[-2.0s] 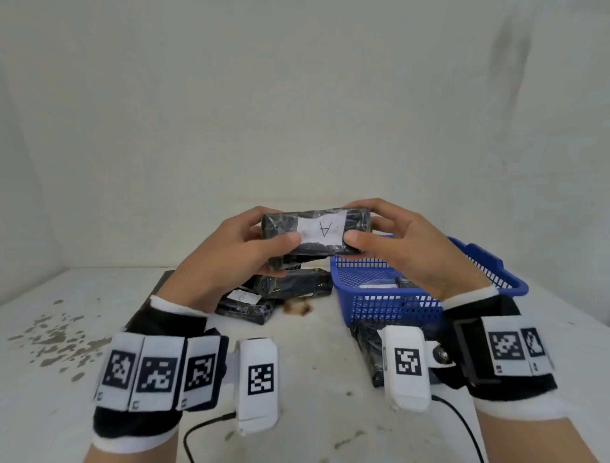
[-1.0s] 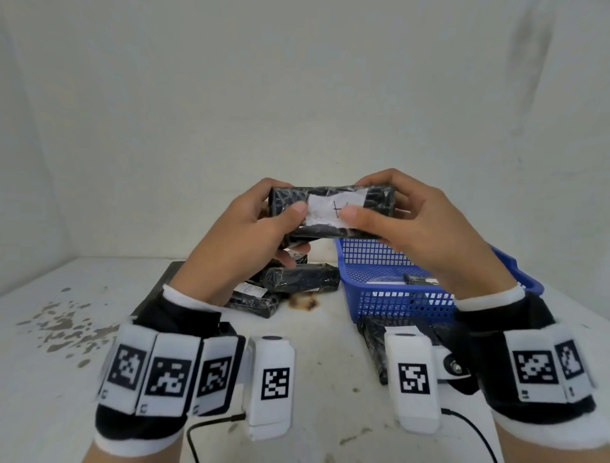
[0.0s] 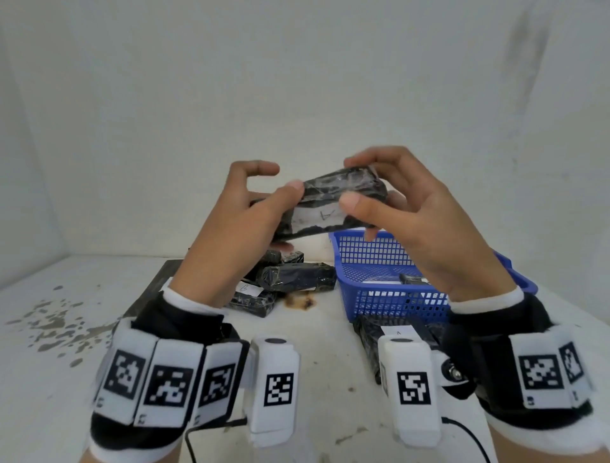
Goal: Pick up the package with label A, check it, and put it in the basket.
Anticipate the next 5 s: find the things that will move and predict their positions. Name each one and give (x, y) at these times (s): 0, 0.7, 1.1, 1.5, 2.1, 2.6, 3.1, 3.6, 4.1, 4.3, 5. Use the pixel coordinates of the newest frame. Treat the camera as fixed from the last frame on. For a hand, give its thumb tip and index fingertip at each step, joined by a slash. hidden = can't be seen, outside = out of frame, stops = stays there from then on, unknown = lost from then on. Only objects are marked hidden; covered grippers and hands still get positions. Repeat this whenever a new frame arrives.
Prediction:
small black wrapped package with label A: (324, 203) (315, 201) (323, 200) (319, 194) (322, 190) (325, 198) (319, 194) (308, 194) (318, 196) (319, 202) (320, 180)
left hand: (316, 178)/(291, 165) (293, 196)/(283, 181) (307, 197)/(293, 178) (304, 190)/(284, 171) (282, 171)/(289, 178) (315, 183)/(293, 190) (304, 178)/(283, 179) (276, 186)/(275, 174) (313, 187)/(294, 182) (317, 196)/(292, 188) (303, 184)/(288, 168)
right hand: (340, 193)/(347, 165) (344, 194)/(343, 177) (337, 206)/(343, 176) (343, 193)/(350, 143) (348, 195)/(349, 174) (325, 201)/(344, 190) (355, 174)/(338, 168) (346, 190)/(339, 166) (345, 183)/(346, 175) (328, 203)/(341, 183) (349, 190)/(352, 152)

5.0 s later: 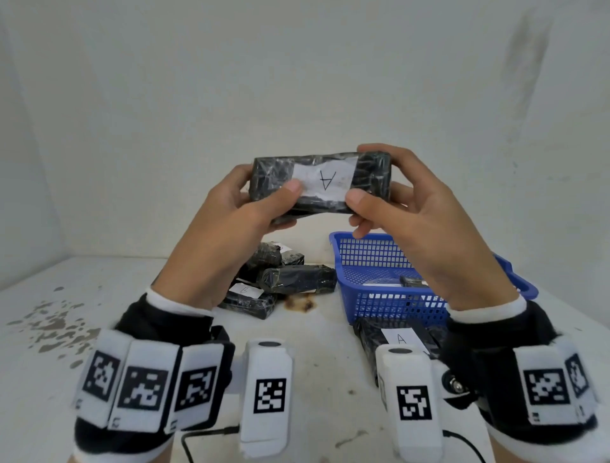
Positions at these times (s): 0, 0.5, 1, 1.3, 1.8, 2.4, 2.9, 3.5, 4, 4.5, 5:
small black wrapped package with label A: (321, 183) (325, 198) (328, 204) (317, 187) (316, 204) (318, 186) (316, 194) (321, 195) (317, 195) (315, 208) (316, 208)
left hand: (304, 187)/(289, 171) (307, 180)/(297, 181) (301, 155)/(302, 181) (303, 189)/(294, 178) (305, 206)/(292, 182) (303, 190)/(278, 162) (284, 167)/(286, 184) (305, 169)/(287, 182) (304, 183)/(294, 185) (303, 206)/(291, 190) (316, 170)/(294, 193)
right hand: (350, 193)/(353, 155) (349, 178)/(346, 182) (334, 202)/(342, 176) (347, 184)/(350, 143) (339, 202)/(341, 181) (359, 186)/(359, 134) (358, 180)/(349, 183) (338, 195)/(343, 178) (356, 186)/(347, 173) (333, 216)/(339, 195) (338, 199)/(341, 194)

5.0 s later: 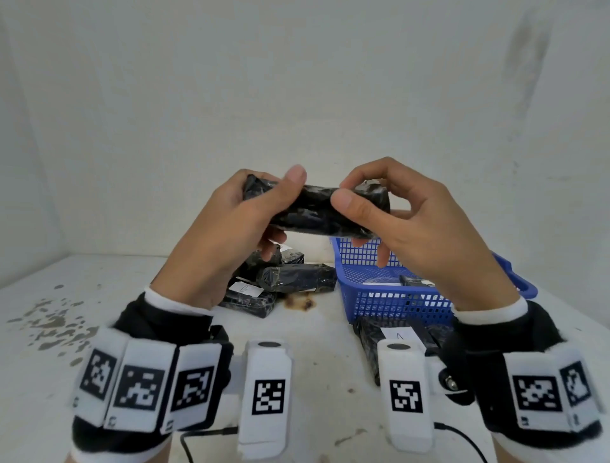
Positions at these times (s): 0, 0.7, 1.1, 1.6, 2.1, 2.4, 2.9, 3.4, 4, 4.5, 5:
small black wrapped package with label A: (316, 207) (323, 189) (321, 196) (322, 203) (325, 209) (324, 202) (323, 182) (324, 201) (328, 228) (323, 202) (325, 206)
left hand: (316, 169)/(294, 191) (303, 188)/(294, 172) (290, 176)/(294, 169) (302, 167)/(293, 161) (340, 195)/(336, 161) (328, 186)/(327, 176) (309, 197)/(294, 169) (308, 186)/(312, 195) (311, 185)/(313, 202) (312, 186)/(314, 211) (307, 169)/(311, 209)
right hand: (338, 198)/(341, 193) (341, 199)/(355, 172) (339, 192)/(340, 182) (337, 185)/(329, 160) (339, 193)/(323, 178) (340, 194)/(323, 180) (325, 220)/(355, 126) (324, 206)/(335, 154) (329, 193)/(331, 183) (332, 196)/(328, 179) (328, 198)/(326, 187)

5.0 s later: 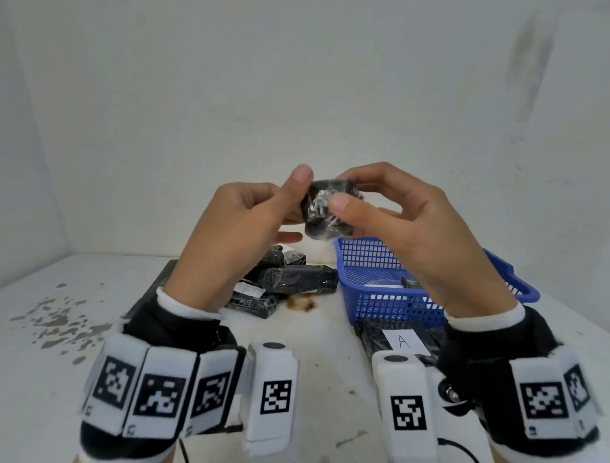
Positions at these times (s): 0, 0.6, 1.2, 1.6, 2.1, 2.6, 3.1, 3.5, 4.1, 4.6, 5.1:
small black wrapped package with label A: (330, 208) (323, 175) (323, 209) (324, 224) (321, 219) (319, 210) (335, 205) (321, 188) (324, 202) (373, 229) (388, 283)
left hand: (313, 171)/(316, 211) (310, 196)/(311, 198) (311, 193)/(311, 193) (311, 192)/(310, 197) (311, 179)/(310, 206) (310, 186)/(309, 203) (321, 204)/(335, 180) (305, 178)/(290, 172) (310, 184)/(290, 194) (347, 196)/(334, 208) (357, 273)/(349, 262)
right hand: (333, 200)/(331, 189) (333, 215)/(377, 109) (326, 203)/(325, 180) (327, 198)/(326, 194) (322, 208)/(317, 179) (328, 196)/(323, 188) (377, 170)/(351, 160) (365, 174)/(361, 148) (351, 200)/(349, 185) (400, 219)/(402, 216) (401, 273)/(399, 275)

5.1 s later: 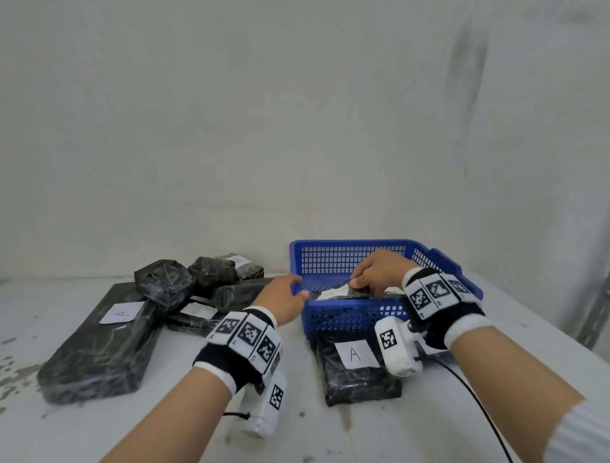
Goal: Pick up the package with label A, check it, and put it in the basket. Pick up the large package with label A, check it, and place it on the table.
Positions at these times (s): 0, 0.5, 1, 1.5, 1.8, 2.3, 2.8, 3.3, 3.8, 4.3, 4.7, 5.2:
large black wrapped package with label A: (107, 337) (107, 337) (107, 337) (114, 328) (80, 326) (65, 295) (222, 273) (294, 214) (288, 196) (275, 194) stops
left hand: (308, 287)/(301, 275) (307, 289)/(303, 278) (265, 294)/(243, 292) (141, 360)/(52, 339) (92, 348)/(10, 333) (24, 359)/outside (163, 334)/(136, 230) (208, 235)/(178, 171) (216, 219)/(162, 144) (246, 229)/(171, 160) (259, 238)/(167, 159) (253, 215)/(171, 154)
right hand: (353, 282)/(352, 284) (366, 295)/(353, 300) (355, 279)/(353, 280) (304, 284)/(298, 276) (273, 297)/(265, 289) (202, 271)/(215, 251) (295, 263)/(291, 263) (366, 230)/(363, 210) (361, 205)/(379, 147) (320, 225)/(358, 149) (295, 237)/(368, 146) (309, 215)/(364, 152)

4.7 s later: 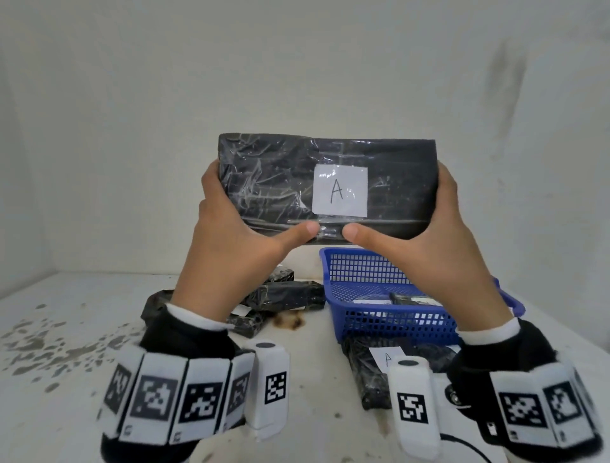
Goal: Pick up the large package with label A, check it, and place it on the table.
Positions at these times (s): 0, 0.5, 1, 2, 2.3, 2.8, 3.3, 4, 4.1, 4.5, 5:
large black wrapped package with label A: (328, 188) (330, 189) (328, 184) (330, 197) (334, 210) (333, 210) (334, 216) (335, 228) (336, 232) (335, 236) (332, 234)
left hand: (318, 227)/(233, 154) (316, 204)/(239, 149) (240, 178)/(234, 146) (325, 221)/(238, 162) (338, 217)/(241, 176) (318, 193)/(236, 159) (277, 173)/(244, 168) (252, 156)/(253, 159) (255, 162)/(256, 162) (306, 195)/(247, 173) (333, 198)/(230, 170)
right hand: (352, 228)/(421, 147) (366, 208)/(416, 153) (420, 177)/(425, 141) (354, 224)/(426, 148) (356, 211)/(433, 163) (383, 189)/(436, 144) (416, 176)/(432, 148) (417, 177)/(423, 172) (408, 180)/(422, 175) (370, 200)/(423, 162) (361, 201)/(426, 166)

